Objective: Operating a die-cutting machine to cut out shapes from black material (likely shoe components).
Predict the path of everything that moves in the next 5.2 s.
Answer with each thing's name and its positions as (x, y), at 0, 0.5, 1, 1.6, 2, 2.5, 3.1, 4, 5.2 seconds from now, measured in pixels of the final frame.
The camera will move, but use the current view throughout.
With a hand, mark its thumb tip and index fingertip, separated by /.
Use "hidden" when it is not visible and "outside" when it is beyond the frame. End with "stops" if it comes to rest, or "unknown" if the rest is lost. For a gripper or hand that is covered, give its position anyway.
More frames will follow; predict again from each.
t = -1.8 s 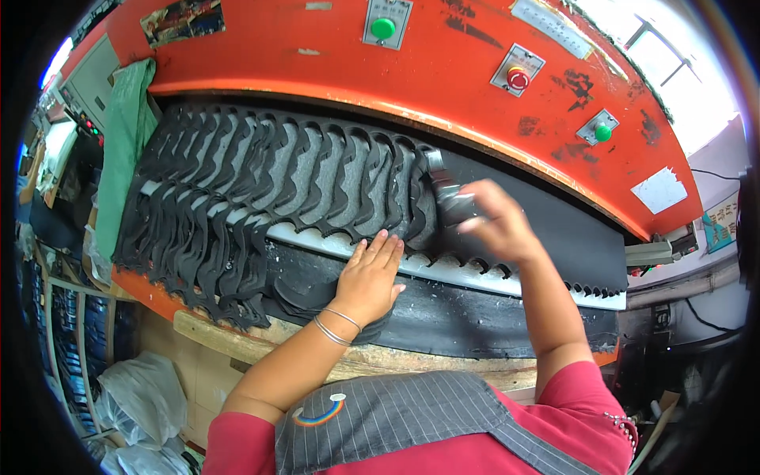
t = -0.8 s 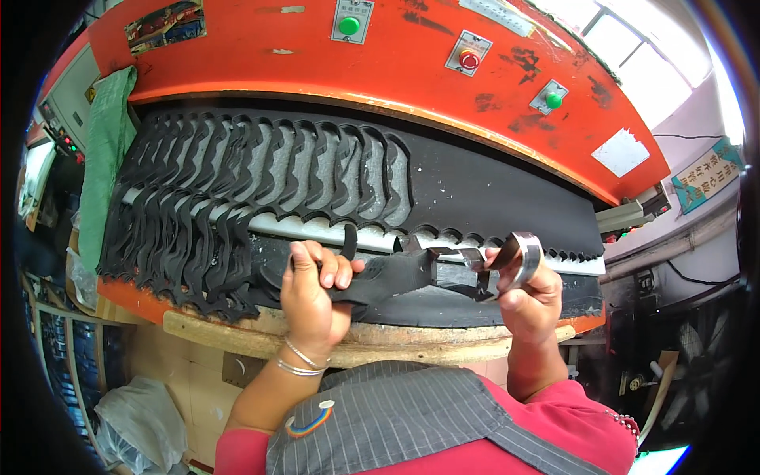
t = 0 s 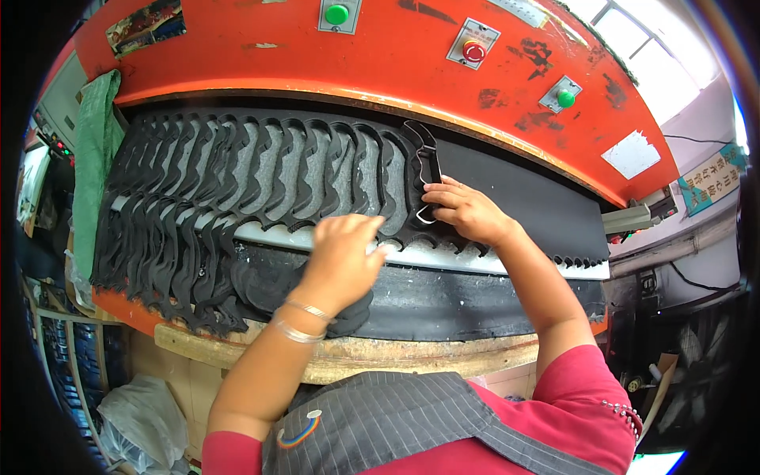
curved metal cutting die: (424, 169) (424, 173) (426, 179) hidden hidden hidden (421, 152) (544, 283) (538, 205)
wood-edged sliding press table: (362, 279) (362, 279) (375, 272) (412, 210) (391, 212) (390, 210) (381, 265) stops
large black material sheet: (380, 184) (380, 184) (394, 178) hidden hidden hidden (391, 165) stops
bunch of black cut pieces: hidden hidden hidden hidden hidden hidden hidden (487, 281) (308, 244)
curved black cut piece: hidden hidden hidden hidden hidden hidden hidden (472, 177) (514, 239)
left hand: (384, 251)/(379, 221) (408, 244)/(406, 221) (406, 243)/(402, 214) (326, 23)/(315, 39) (414, 294)/(403, 254) (398, 283)/(398, 257) (396, 259)/(400, 213) (518, 257)/(525, 265) (490, 286)/(478, 290)
right hand: (444, 219)/(441, 216) (417, 242)/(432, 190) (416, 242)/(431, 182) (597, 84)/(618, 81) (434, 296)/(442, 251) (433, 287)/(439, 258) (437, 200)/(418, 193) (518, 314)/(520, 291) (513, 256)/(534, 213)

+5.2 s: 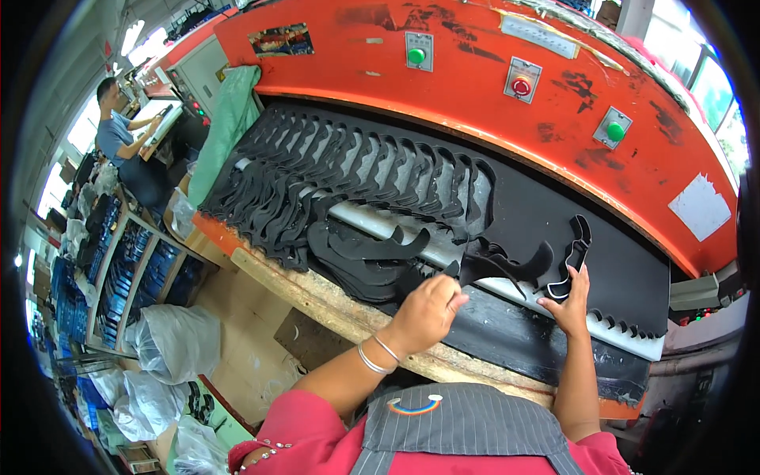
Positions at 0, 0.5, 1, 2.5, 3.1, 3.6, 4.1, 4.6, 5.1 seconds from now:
curved metal cutting die: (572, 255) (559, 240) (559, 240) (491, 193) (502, 182) hidden hidden hidden (491, 202)
wood-edged sliding press table: (404, 279) (404, 279) (404, 279) (404, 279) (460, 242) (483, 183) (466, 202) (467, 223) (435, 278)
large black material sheet: (439, 190) (439, 190) (439, 190) (439, 190) (476, 188) hidden hidden hidden (467, 201)
curved black cut piece: (505, 265) (434, 249) (455, 303) (388, 233) hidden hidden hidden hidden hidden
left hand: (467, 299)/(456, 298) (470, 272)/(461, 271) (393, 253)/(405, 269) (457, 240)/(466, 228) (471, 204)/(475, 192) (413, 57)/(403, 72) (480, 252)/(477, 224) (461, 283)/(458, 257) (454, 276)/(460, 240)
right hand: (540, 304)/(571, 265) (454, 230)/(459, 193) (434, 234)/(438, 202) (470, 251)/(493, 213) (501, 216)/(528, 172) (617, 98)/(631, 90) (504, 270)/(517, 244) (494, 299)/(502, 277) (486, 243)/(474, 234)

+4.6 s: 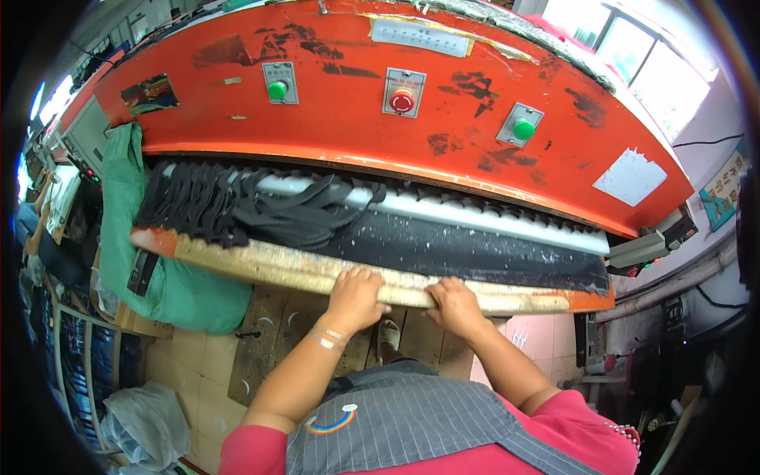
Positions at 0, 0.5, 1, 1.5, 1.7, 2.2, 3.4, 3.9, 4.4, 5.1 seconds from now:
curved metal cutting die: hidden (403, 219) (429, 310) (439, 334) (499, 316) (469, 229) (440, 219) (429, 216) (427, 227) hidden
wood-edged sliding press table: (382, 243) (365, 303) (365, 303) (365, 303) (365, 303) (365, 303) (365, 303) (365, 303) (381, 302) (385, 262)
bunch of black cut pieces: hidden hidden (422, 305) (413, 326) (339, 269) (361, 210) (293, 289) stops
left hand: (389, 308)/(380, 284) (381, 301)/(378, 265) (426, 341)/(419, 293) (382, 307)/(405, 321) (222, 248)/(256, 272) (419, 245)/(424, 233) (263, 260)/(246, 238) (401, 279)/(405, 255) (400, 279)/(404, 254) (299, 172)/(289, 189)
right hand: (426, 314)/(430, 292) (405, 263)/(392, 256) (424, 340)/(436, 306) (421, 363)/(424, 345) (507, 357)/(514, 345) (462, 277)/(458, 265) (422, 274)/(443, 232) (413, 276)/(430, 229) (415, 278)/(430, 225) (490, 204)/(510, 185)

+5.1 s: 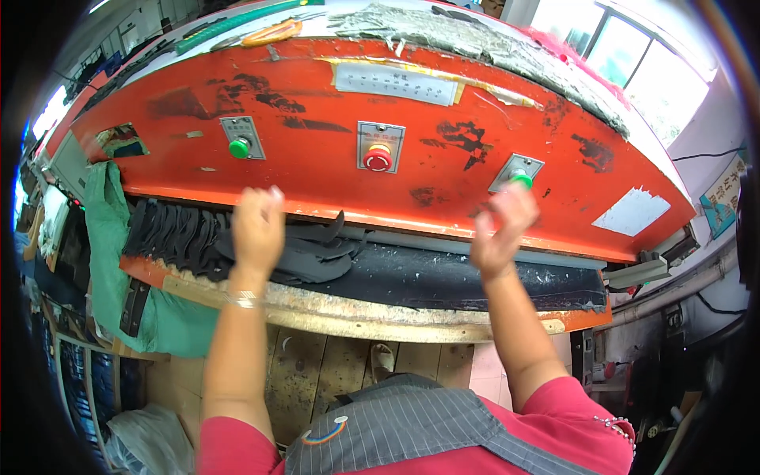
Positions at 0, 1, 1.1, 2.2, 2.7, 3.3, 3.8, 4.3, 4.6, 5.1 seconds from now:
curved metal cutting die: hidden (423, 243) (423, 243) (443, 349) (458, 311) (439, 234) (442, 240) (439, 252) (433, 246) (433, 246)
wood-edged sliding press table: (374, 283) (380, 312) (380, 312) (366, 322) (366, 322) (366, 322) (366, 322) (377, 315) (388, 289) (388, 289)
large black material sheet: hidden (380, 233) (380, 233) (380, 233) (380, 233) (380, 233) (380, 233) (382, 248) stops
bunch of black cut pieces: hidden hidden hidden (419, 359) (328, 332) (305, 288) stops
left hand: (284, 198)/(276, 215) (403, 362)/(392, 343) (409, 354)/(398, 336) (437, 365)/(434, 347) (252, 297)/(270, 313) (416, 291)/(413, 273) (420, 286)/(418, 276) (416, 279)/(412, 262) (268, 166)/(279, 155) (341, 265)/(330, 275)
right hand: (475, 220)/(494, 199) (425, 355)/(420, 336) (429, 343)/(422, 325) (424, 380)/(424, 365) (456, 355)/(460, 335) (434, 289)/(443, 246) (432, 295)/(441, 252) (435, 292)/(448, 238) (530, 186)/(569, 165) (419, 284)/(425, 264)

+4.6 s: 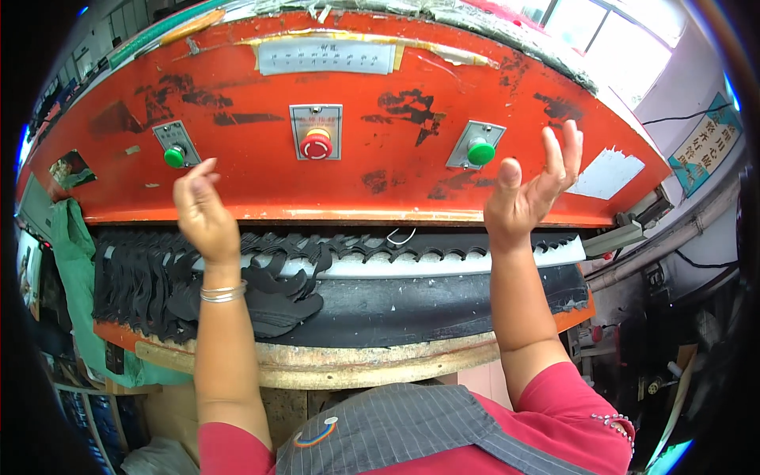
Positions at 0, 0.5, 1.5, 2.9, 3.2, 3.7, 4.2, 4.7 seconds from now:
curved metal cutting die: (401, 235) (401, 235) (401, 235) (460, 350) (539, 253) hidden hidden hidden
wood-edged sliding press table: (350, 306) (350, 306) (337, 364) (321, 386) stops
bunch of black cut pieces: hidden hidden hidden (413, 360) (334, 365) (427, 406) (417, 409) (388, 419)
left hand: (197, 175)/(211, 161) (296, 274)/(287, 286) (383, 374)/(371, 355) (365, 362)/(390, 376) (235, 399)/(267, 413) (371, 453)/(403, 451) (356, 474)/(389, 466) (322, 461)/(349, 463)
right hand: (500, 159)/(544, 130) (385, 285)/(388, 262) (411, 349)/(401, 330) (440, 398)/(440, 381) (529, 305)/(533, 293) (467, 232)/(436, 212) (447, 199)/(440, 177) (421, 277)/(402, 253)

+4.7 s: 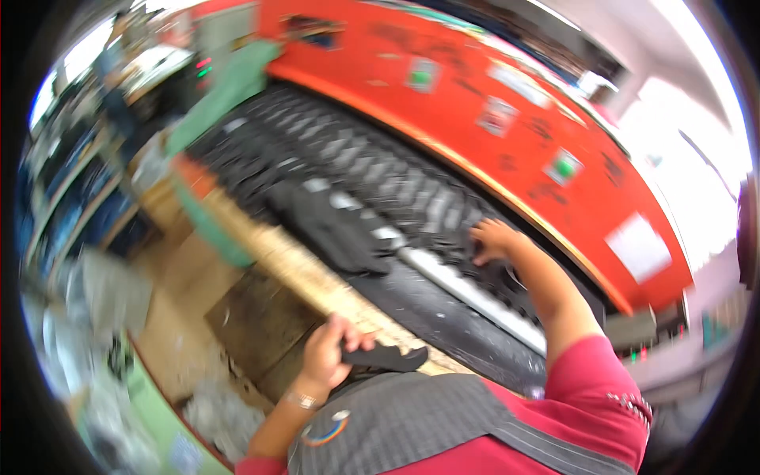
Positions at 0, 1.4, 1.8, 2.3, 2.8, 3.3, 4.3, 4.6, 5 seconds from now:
curved metal cutting die: hidden (532, 268) (532, 268) (532, 268) (531, 249) (508, 235) (519, 218) hidden hidden
wood-edged sliding press table: (374, 273) (374, 273) (374, 273) (374, 273) (374, 273) (374, 273) (374, 273) (374, 273) (467, 236)
bunch of black cut pieces: (382, 356) (355, 333) (360, 298) (395, 285) (349, 190) (349, 190) (349, 190) (349, 190) hidden
curved black cut piece: hidden hidden (498, 224) (434, 233) hidden hidden hidden hidden hidden
left hand: (330, 315)/(347, 340) (311, 273)/(329, 300) (318, 234)/(332, 254) (396, 222)/(397, 218) (346, 153)/(336, 131) (479, 262)/(480, 253) (438, 132)/(433, 130) (407, 40)/(384, 20) (449, 125)/(441, 98)
right hand: (478, 265)/(474, 241) (468, 268)/(470, 268) (474, 264)/(462, 263) (431, 269)/(425, 270) (489, 258)/(517, 251) (481, 274)/(497, 253) (532, 217)/(553, 206) (565, 176)/(567, 179) (507, 246)/(511, 243)

